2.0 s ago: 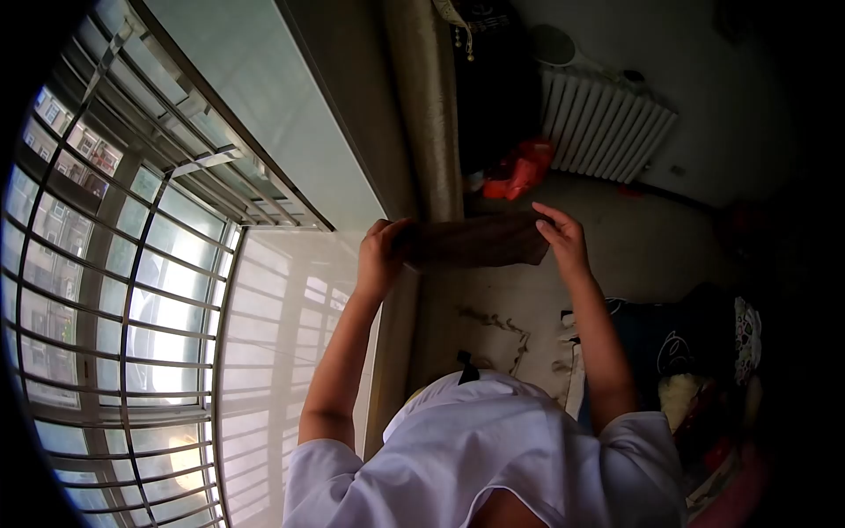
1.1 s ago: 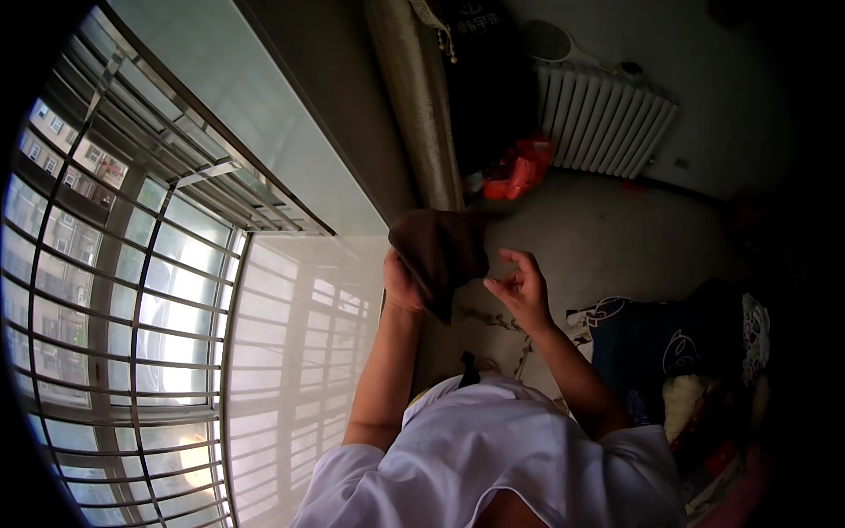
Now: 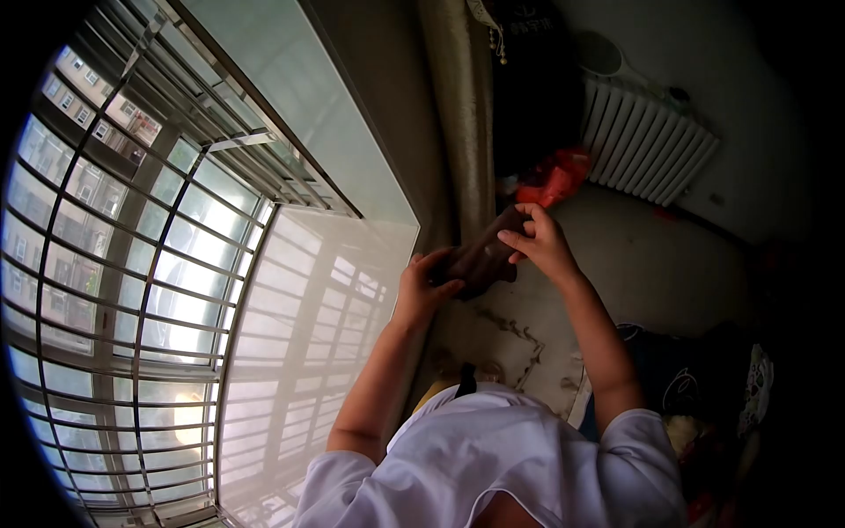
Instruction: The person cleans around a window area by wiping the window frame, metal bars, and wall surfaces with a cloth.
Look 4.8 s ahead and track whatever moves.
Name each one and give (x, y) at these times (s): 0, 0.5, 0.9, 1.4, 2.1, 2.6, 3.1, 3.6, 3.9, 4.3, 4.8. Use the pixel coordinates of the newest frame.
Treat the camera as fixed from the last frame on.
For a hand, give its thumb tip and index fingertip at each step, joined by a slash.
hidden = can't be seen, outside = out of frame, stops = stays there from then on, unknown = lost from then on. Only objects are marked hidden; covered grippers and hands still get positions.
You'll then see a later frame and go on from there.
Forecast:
dark brown cloth: (483, 256) (429, 247) (375, 220) (378, 207) (395, 148) (378, 94) outside outside hidden hidden outside
left hand: (455, 281)/(451, 250) (406, 237)/(412, 240) (360, 213)/(378, 209) (396, 247)/(400, 230) (389, 153)/(378, 142) (367, 131)/(312, 86) (375, 131)/(315, 88) (364, 74)/(309, 55) stops
right hand: (504, 233)/(511, 211) (452, 236)/(448, 217) (385, 240)/(386, 224) (403, 222)/(395, 211) (404, 159)/(407, 138) (370, 117)/(377, 90) (309, 3)/outside outside unknown

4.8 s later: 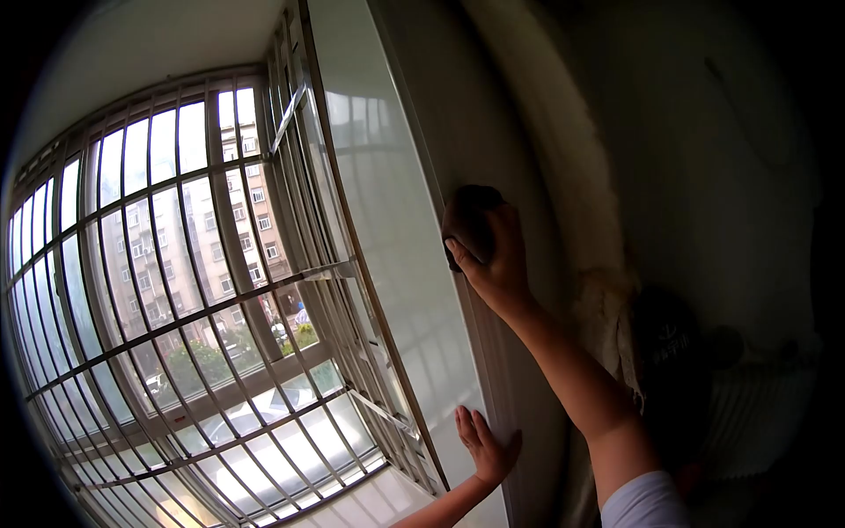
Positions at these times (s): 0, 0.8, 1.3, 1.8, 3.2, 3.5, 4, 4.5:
dark brown cloth: (471, 222) (421, 89) (422, 93) (499, 341) (522, 483) (518, 466) (523, 507) outside
left hand: (517, 432)/(476, 412) (516, 430)/(476, 411) (516, 431)/(474, 409) (485, 445)/(474, 410) (495, 336)/(454, 290) (496, 336)/(448, 288) (450, 344)/(443, 317) (453, 346)/(448, 307)
right hand: (451, 242)/(471, 210) (405, 96)/(418, 85) (403, 109)/(419, 99) (481, 357)/(502, 332) (509, 489)/(523, 477) (505, 474)/(519, 463) (519, 509)/(521, 510) outside

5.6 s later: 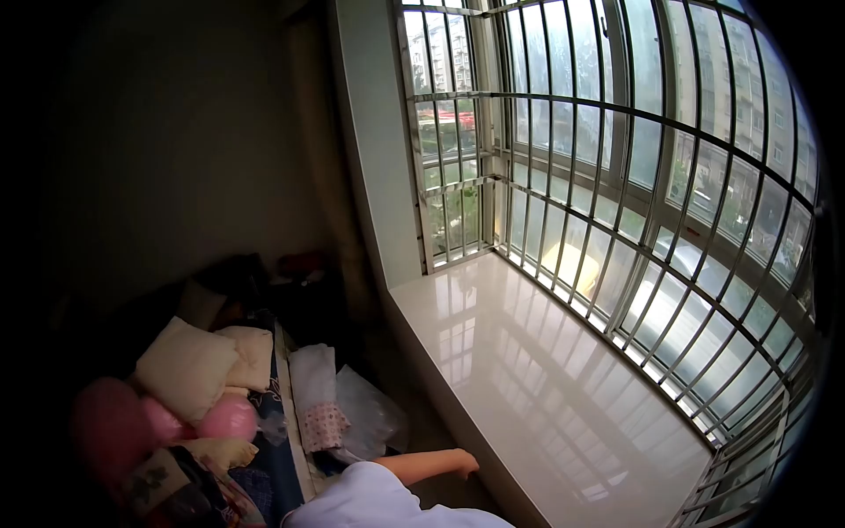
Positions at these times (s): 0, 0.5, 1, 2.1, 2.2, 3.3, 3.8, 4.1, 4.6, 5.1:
dark brown cloth: hidden (547, 503) outside outside outside outside outside outside outside (548, 424)
left hand: (461, 480)/(470, 472) (400, 485)/(399, 476) outside (442, 459)/(445, 453) (444, 444)/(447, 437) (383, 487)/(386, 479) (353, 464)/(355, 455) (341, 428)/(342, 418) (420, 419)/(422, 415) (552, 420)/(564, 417)
right hand: (555, 513)/(558, 510) (544, 503)/(544, 500) outside outside outside outside outside outside outside (545, 427)/(555, 423)

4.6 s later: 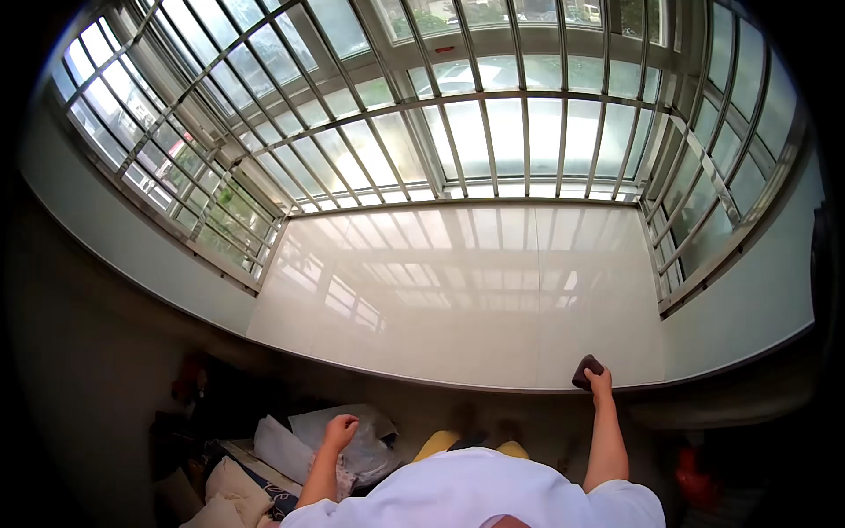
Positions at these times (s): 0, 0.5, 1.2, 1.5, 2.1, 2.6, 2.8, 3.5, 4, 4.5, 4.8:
dark brown cloth: (586, 371) (448, 340) (318, 352) (350, 314) (392, 312) (394, 315) (410, 239) (427, 90) (461, 83) (487, 106) (510, 81)
left hand: (357, 424)/(356, 418) (443, 340)/(457, 317) (325, 351)/(303, 346) (355, 315)/(337, 309) (398, 320)/(385, 308) (398, 311)/(390, 303) (411, 238)/(403, 225) (432, 92)/(427, 86) (458, 89)/(453, 76) (484, 99)/(481, 86) (511, 86)/(507, 74)
right hand: (584, 370)/(590, 363) (447, 346)/(454, 332) (674, 393)/(683, 386) (678, 378)/(685, 370) (644, 271)/(648, 260) (568, 175)/(564, 165) (454, 174)/(445, 165) (483, 187)/(480, 181) (469, 182)/(466, 177) (479, 167)/(476, 161) (497, 165)/(495, 160)

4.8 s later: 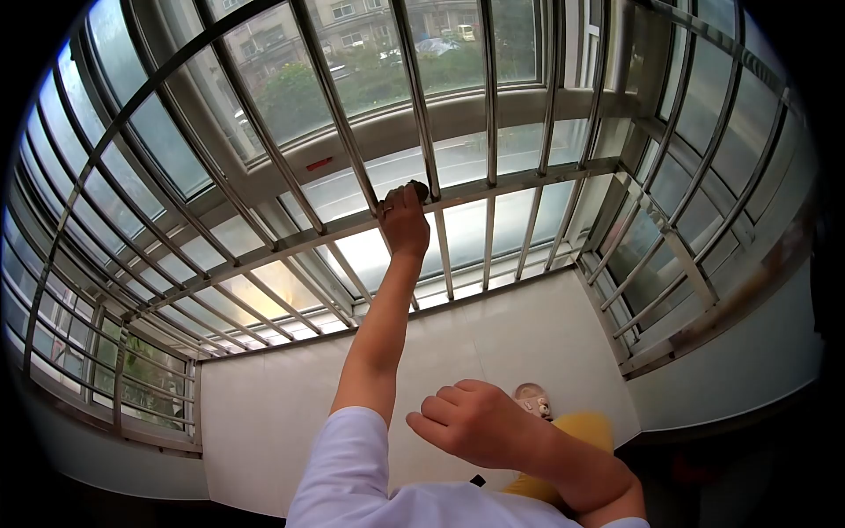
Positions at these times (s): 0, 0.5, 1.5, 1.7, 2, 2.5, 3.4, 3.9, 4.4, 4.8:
dark brown cloth: (416, 193) (489, 167) (346, 406) (326, 441) (327, 465) (321, 461) stops
left hand: (418, 199)/(410, 183) (493, 180)/(484, 159) (354, 414)/(339, 410) (337, 449)/(322, 447) (334, 468)/(317, 471) (343, 467)/(304, 469) (342, 461)/(301, 471) stops
right hand: (443, 426)/(440, 425) (482, 430)/(485, 429) (448, 445)/(443, 447) (422, 442)/(413, 442) (423, 419)/(409, 414) (499, 408)/(494, 398) (237, 125)/(278, 89) (232, 89)/(248, 93) (229, 97)/(236, 105) (233, 84)/(239, 98)

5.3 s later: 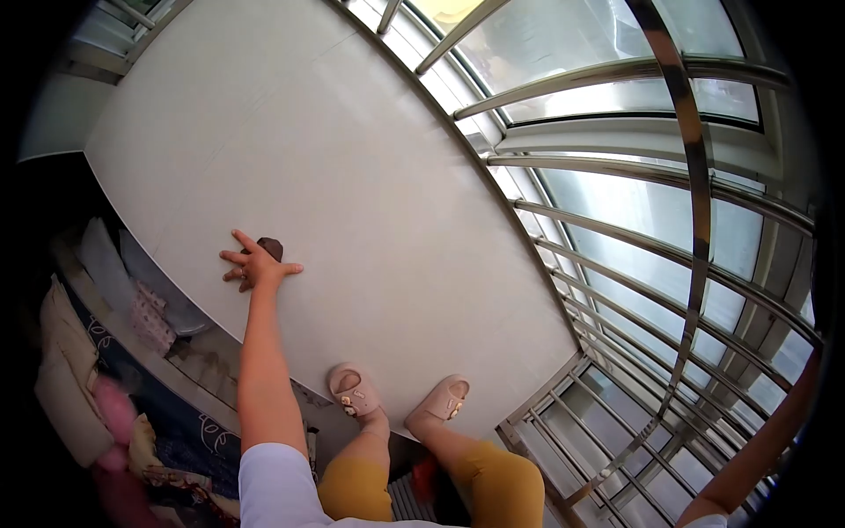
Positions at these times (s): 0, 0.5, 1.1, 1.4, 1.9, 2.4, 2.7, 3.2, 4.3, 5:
dark brown cloth: (269, 249) (370, 412) outside (151, 488) hidden hidden hidden hidden hidden hidden
left hand: (298, 270)/(234, 231) (377, 417)/(341, 394) outside/(213, 525) (154, 494)/(125, 460) unknown

